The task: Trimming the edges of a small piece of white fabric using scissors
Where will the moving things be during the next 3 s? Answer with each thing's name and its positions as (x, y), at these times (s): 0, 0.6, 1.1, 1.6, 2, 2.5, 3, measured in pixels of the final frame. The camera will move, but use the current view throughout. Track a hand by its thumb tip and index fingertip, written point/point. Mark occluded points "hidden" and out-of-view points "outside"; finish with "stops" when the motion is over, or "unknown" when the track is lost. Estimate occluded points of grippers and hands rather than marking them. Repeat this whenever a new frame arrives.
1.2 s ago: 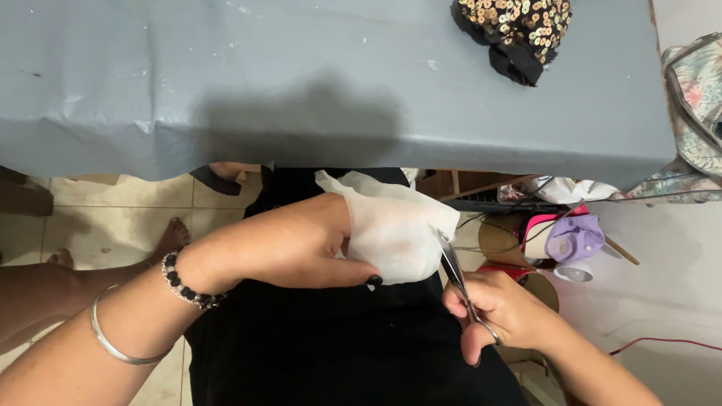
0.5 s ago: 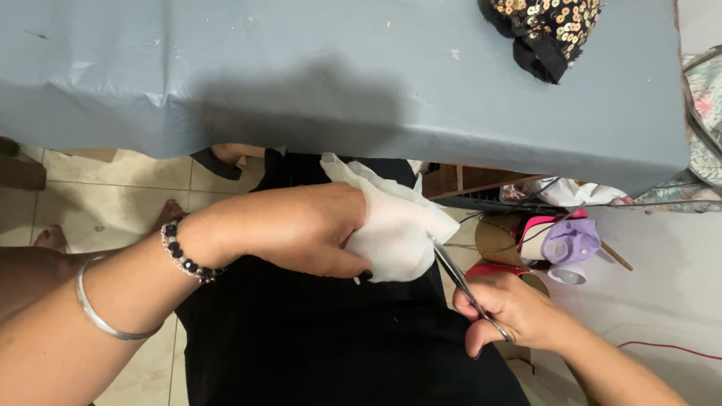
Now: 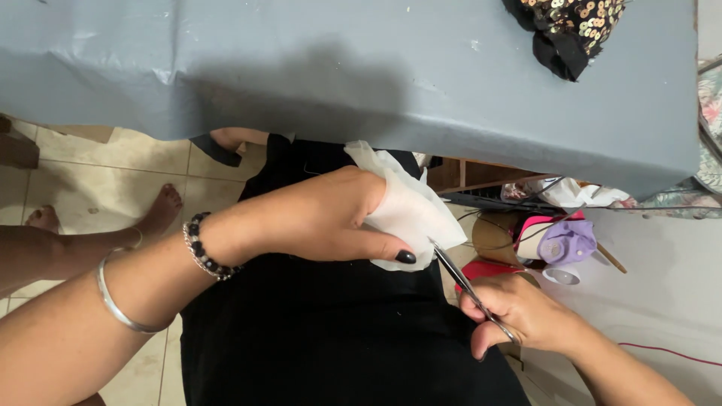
small white fabric piece: (411, 212) (427, 217) (430, 219) (424, 215) (428, 223) stops
left hand: (406, 254)/(356, 228) (420, 267)/(400, 258) (422, 269)/(414, 256) (417, 256)/(379, 248) (421, 270)/(389, 251) (417, 284)/(391, 250) (421, 282)/(419, 276)
right hand: (466, 351)/(488, 318) (483, 353)/(481, 313) (480, 349)/(482, 311) (470, 348)/(489, 313) stops

